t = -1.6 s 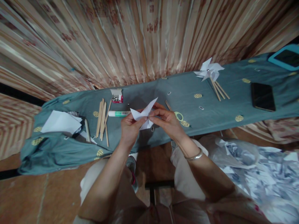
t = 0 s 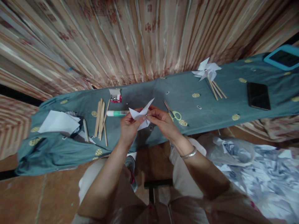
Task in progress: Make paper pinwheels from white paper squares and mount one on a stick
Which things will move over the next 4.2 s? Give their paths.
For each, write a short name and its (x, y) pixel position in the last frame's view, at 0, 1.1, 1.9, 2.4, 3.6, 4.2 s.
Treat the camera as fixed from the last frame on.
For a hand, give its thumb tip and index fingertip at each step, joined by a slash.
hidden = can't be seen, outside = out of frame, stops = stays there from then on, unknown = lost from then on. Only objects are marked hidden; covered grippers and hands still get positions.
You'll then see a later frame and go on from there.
left hand: (148, 117)/(143, 111) (147, 120)/(142, 113) (146, 120)/(141, 116) (149, 121)/(143, 118) stops
right hand: (145, 117)/(147, 117) (145, 118)/(149, 107) (143, 120)/(145, 117) stops

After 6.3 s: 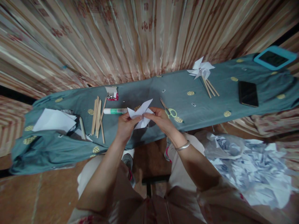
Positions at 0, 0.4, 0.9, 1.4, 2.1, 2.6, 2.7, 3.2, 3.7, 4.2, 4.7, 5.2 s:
white paper pinwheel: (141, 114) (141, 113) (141, 112) (143, 112) (139, 110) (139, 110) (140, 111) (143, 111) (143, 112) (143, 111) (143, 111) (138, 108)
left hand: (145, 116)/(141, 114) (144, 117)/(140, 114) (144, 114)/(141, 112) (145, 114)/(143, 111) (140, 112)/(138, 110) (141, 112)/(139, 110) (142, 112)/(140, 110) (144, 113)/(142, 111) (145, 114)/(143, 111) (145, 113)/(143, 111) (146, 114)/(144, 111) (140, 111)/(137, 108)
right hand: (142, 115)/(143, 115) (146, 110)/(150, 109) (145, 114)/(145, 114) (146, 114)/(147, 115) (154, 113)/(154, 113) (146, 118)/(146, 115) (146, 117)/(146, 116) (147, 115)/(148, 116) (147, 115)/(148, 115) (147, 114)/(148, 116) (148, 114)/(148, 115) (155, 108)/(155, 106)

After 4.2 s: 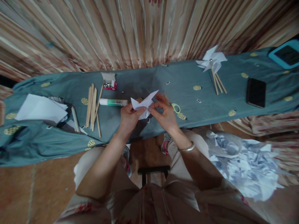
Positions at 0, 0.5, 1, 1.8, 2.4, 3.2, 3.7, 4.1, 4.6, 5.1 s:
white paper pinwheel: (144, 105) (145, 105) (139, 101) (134, 101) (137, 102) (144, 104) (145, 105) stops
left hand: (148, 107)/(144, 105) (148, 108)/(146, 105) (142, 105)/(139, 101) (136, 104)/(134, 101) (139, 103)/(136, 101) (147, 106)/(144, 103) (147, 107)/(145, 103) stops
right hand: (149, 109)/(150, 110) (150, 109)/(150, 110) (159, 102)/(158, 100) (153, 117)/(152, 118) (154, 112)/(152, 113) (148, 108)/(148, 108) (149, 108)/(148, 108) (149, 108)/(149, 108) stops

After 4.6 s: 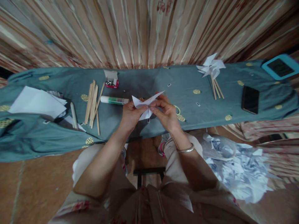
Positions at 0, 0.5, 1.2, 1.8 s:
right hand: (150, 108)/(150, 108) (149, 108)/(152, 109) (148, 106)/(154, 98) (147, 106)/(150, 101)

